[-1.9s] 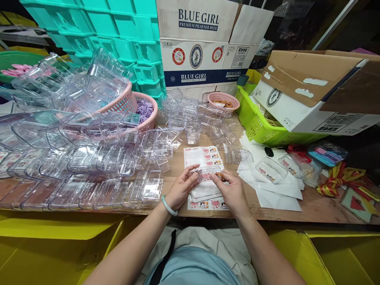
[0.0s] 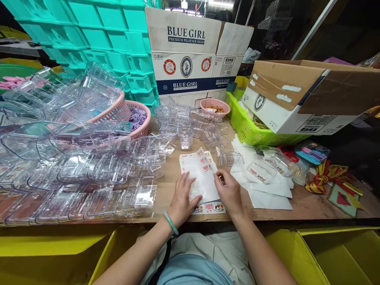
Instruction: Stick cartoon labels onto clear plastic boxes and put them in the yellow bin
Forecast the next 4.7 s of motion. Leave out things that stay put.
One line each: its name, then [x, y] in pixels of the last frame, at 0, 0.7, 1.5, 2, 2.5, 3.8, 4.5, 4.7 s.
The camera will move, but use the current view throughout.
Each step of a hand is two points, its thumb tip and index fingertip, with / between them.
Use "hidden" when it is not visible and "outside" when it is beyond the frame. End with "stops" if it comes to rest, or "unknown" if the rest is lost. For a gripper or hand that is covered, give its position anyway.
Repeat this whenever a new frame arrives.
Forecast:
mostly used white sticker sheet: [200, 177] [203, 185] [208, 193] [200, 197] stops
clear plastic box: [228, 159] [228, 159] [228, 159] [228, 159] [228, 159] [200, 181] stops
cartoon label: hidden hidden [226, 176] hidden hidden hidden [204, 180] [204, 180]
left hand: [200, 193]/[195, 178] [204, 185]/[209, 181] [202, 184]/[204, 179] [204, 185]/[209, 185] [210, 179]/[210, 175] [195, 178]/[195, 166] [195, 177]/[197, 170] [195, 177]/[198, 170]
right hand: [217, 174]/[217, 176] [212, 185]/[211, 179] [235, 173]/[232, 173] [206, 198]/[206, 185] [236, 164]/[240, 153] [225, 161]/[238, 147] [211, 176]/[212, 181] [209, 176]/[211, 183]

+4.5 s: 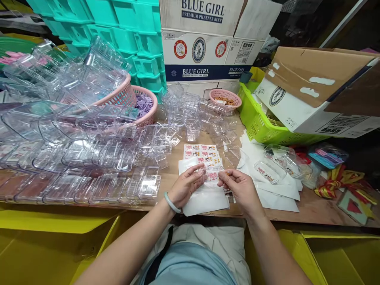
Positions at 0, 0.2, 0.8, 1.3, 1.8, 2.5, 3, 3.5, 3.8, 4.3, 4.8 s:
mostly used white sticker sheet: [204, 194] [204, 194] [204, 194] [204, 194] [209, 189] [215, 193] [221, 198] [213, 188] [204, 162] stops
clear plastic box: [208, 176] [208, 176] [210, 176] [216, 180] [278, 151] stops
cartoon label: hidden hidden hidden hidden hidden hidden [217, 172] [242, 161] [246, 157] [253, 150] [239, 168]
left hand: [202, 172]/[204, 164] [202, 172]/[205, 165] [209, 175]/[205, 166] [215, 180]/[213, 168] [209, 188]/[212, 180] [211, 168]/[209, 171] [213, 175]/[209, 182] [198, 168]/[203, 159] [227, 172]/[226, 171] [225, 183]/[224, 170] [223, 167]/[217, 152]
right hand: [220, 172]/[220, 177] [218, 172]/[218, 179] [217, 173]/[217, 179] [226, 180]/[228, 166] [263, 151]/[269, 143] [223, 163]/[224, 156] [217, 177]/[213, 170] [252, 165]/[246, 161] [227, 178]/[226, 166] [243, 156]/[246, 153] [219, 182]/[234, 162]

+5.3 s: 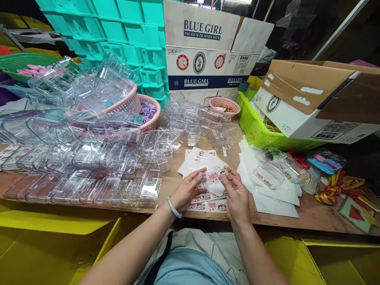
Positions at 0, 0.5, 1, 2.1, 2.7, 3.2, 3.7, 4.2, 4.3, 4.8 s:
mostly used white sticker sheet: [202, 166] [202, 166] [202, 166] [206, 179] [210, 181] [217, 191] [216, 191] [211, 185] stops
clear plastic box: [213, 179] [212, 178] [212, 179] [276, 154] stops
cartoon label: [199, 156] [199, 156] [199, 156] [199, 156] [221, 162] hidden hidden hidden hidden hidden
left hand: [203, 174]/[208, 170] [203, 174]/[208, 170] [210, 180]/[208, 170] [205, 205]/[207, 186] [207, 168]/[210, 166] [213, 175]/[217, 174] [214, 175]/[218, 173] [213, 174]/[211, 166] [214, 171]/[217, 172] [208, 170]/[208, 170]
right hand: [222, 176]/[221, 179] [218, 179]/[219, 185] [217, 179]/[218, 184] [214, 166]/[218, 164] [221, 177]/[227, 165] [232, 171]/[227, 170] [223, 174]/[220, 170] [228, 178]/[226, 168] [212, 185]/[212, 171] [230, 145]/[230, 134]

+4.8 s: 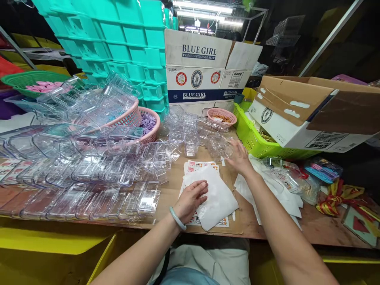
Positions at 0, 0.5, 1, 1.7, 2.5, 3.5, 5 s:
mostly used white sticker sheet: [212, 196] [212, 196] [212, 196] [212, 196] [212, 196] [208, 200] [348, 222]
clear plastic box: [223, 148] [204, 176] [207, 188] [203, 192] [252, 183] hidden hidden
clear plastic box: [214, 148] [214, 148] [214, 148] [214, 148] [214, 148] [227, 154] [229, 155]
cartoon label: hidden hidden [212, 186] [205, 192] [252, 184] hidden hidden
left hand: [206, 182]/[207, 181] [202, 166]/[203, 167] [200, 186]/[198, 178] [198, 187]/[199, 179] [214, 197]/[212, 180] [202, 194]/[203, 175] [301, 191]/[309, 177]
right hand: [227, 156]/[227, 144] [215, 184]/[209, 180] [218, 185]/[219, 185] [211, 188]/[213, 190] [257, 186]/[260, 175] [236, 154]/[232, 142] [372, 221]/[372, 216]

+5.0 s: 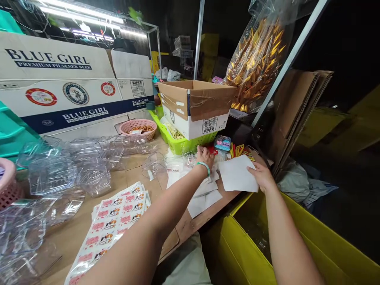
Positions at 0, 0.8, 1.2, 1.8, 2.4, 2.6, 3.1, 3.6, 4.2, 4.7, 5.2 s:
mostly used white sticker sheet: [239, 174] [219, 169] [211, 178] stops
full cartoon sticker sheet: [113, 226] [113, 226] [113, 226] [98, 244] [108, 223] [112, 220] [117, 215] [109, 224] [114, 223] stops
clear plastic box: [154, 165] [154, 165] [154, 165] [154, 165] [154, 165] [154, 165] [154, 165] [154, 165] [154, 165] [138, 166] [99, 206]
clear plastic box: hidden hidden hidden hidden hidden hidden hidden hidden hidden [148, 169] [134, 167]
cartoon label: hidden hidden hidden hidden hidden hidden [83, 268] [126, 220] [147, 187] [157, 163] [126, 168]
left hand: [212, 168]/[214, 154] [203, 158]/[210, 149] outside/[212, 265] [73, 284]/[74, 267] [104, 255]/[108, 258] [108, 251]/[109, 255] [115, 245]/[114, 251] [89, 267]/[85, 259] [142, 195]/[134, 185] [132, 177]/[122, 162] [102, 204]/[100, 193]
right hand: [245, 167]/[246, 163] [219, 164]/[220, 159] [185, 183]/[184, 176] [129, 243]/[115, 245] [116, 259]/[111, 252] [119, 254]/[114, 249] [124, 247]/[116, 245] [152, 205]/[149, 199] [160, 187]/[162, 183] [151, 181]/[166, 164] [124, 180]/[140, 154]

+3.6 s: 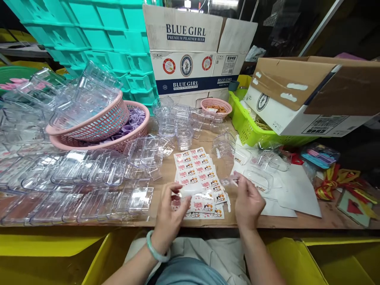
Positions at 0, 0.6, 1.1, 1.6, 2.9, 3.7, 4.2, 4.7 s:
clear plastic box: [226, 146] [226, 146] [218, 141] [191, 158] [193, 184] [196, 184] [309, 180] [293, 198]
clear plastic box: hidden hidden [225, 146] [211, 140] [209, 147] stops
cartoon label: [230, 180] [247, 163] [261, 146] [220, 138] [197, 184] [198, 181] [236, 188] [290, 197]
left hand: [193, 195]/[188, 188] [228, 167]/[219, 155] [218, 147]/[213, 132] [200, 158]/[193, 149] [190, 179]/[193, 171] [198, 183]/[194, 172] [218, 215]/[219, 195] [184, 195]/[176, 183]
right hand: [236, 179]/[232, 174] [245, 168]/[243, 165] [236, 159]/[250, 149] [208, 147]/[223, 131] [204, 182]/[203, 181] [208, 183]/[224, 170] [294, 183]/[320, 182] [193, 193]/[188, 185]

